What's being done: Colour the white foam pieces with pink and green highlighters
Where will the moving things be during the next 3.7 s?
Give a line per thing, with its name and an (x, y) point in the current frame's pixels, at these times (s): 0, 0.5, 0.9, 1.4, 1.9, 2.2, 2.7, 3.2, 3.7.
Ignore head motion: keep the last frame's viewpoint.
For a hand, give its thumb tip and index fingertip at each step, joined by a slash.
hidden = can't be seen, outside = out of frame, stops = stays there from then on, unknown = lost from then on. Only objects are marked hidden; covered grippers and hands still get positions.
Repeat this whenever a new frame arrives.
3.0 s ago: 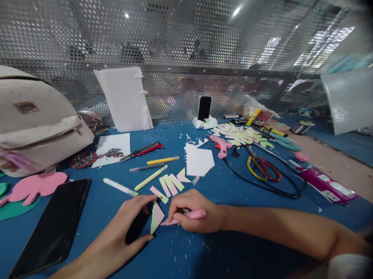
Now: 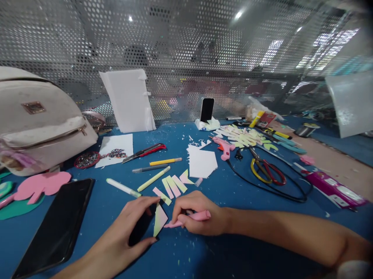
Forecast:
pink highlighter: (189, 220) (189, 219) (189, 219) (189, 221) (187, 211) (184, 210) (184, 208) (185, 211) (189, 215)
triangular pink and green foam piece: (160, 219) (160, 219) (160, 219) (160, 219) (159, 218) (159, 218) (159, 218) (158, 217) (155, 213)
right hand: (181, 216)/(175, 225) (181, 216)/(175, 224) (180, 217)/(175, 225) (180, 217)/(175, 226) (176, 211)/(171, 211) (174, 209)/(171, 215) (172, 208)/(171, 213) (172, 213)/(170, 218) (180, 213)/(176, 221)

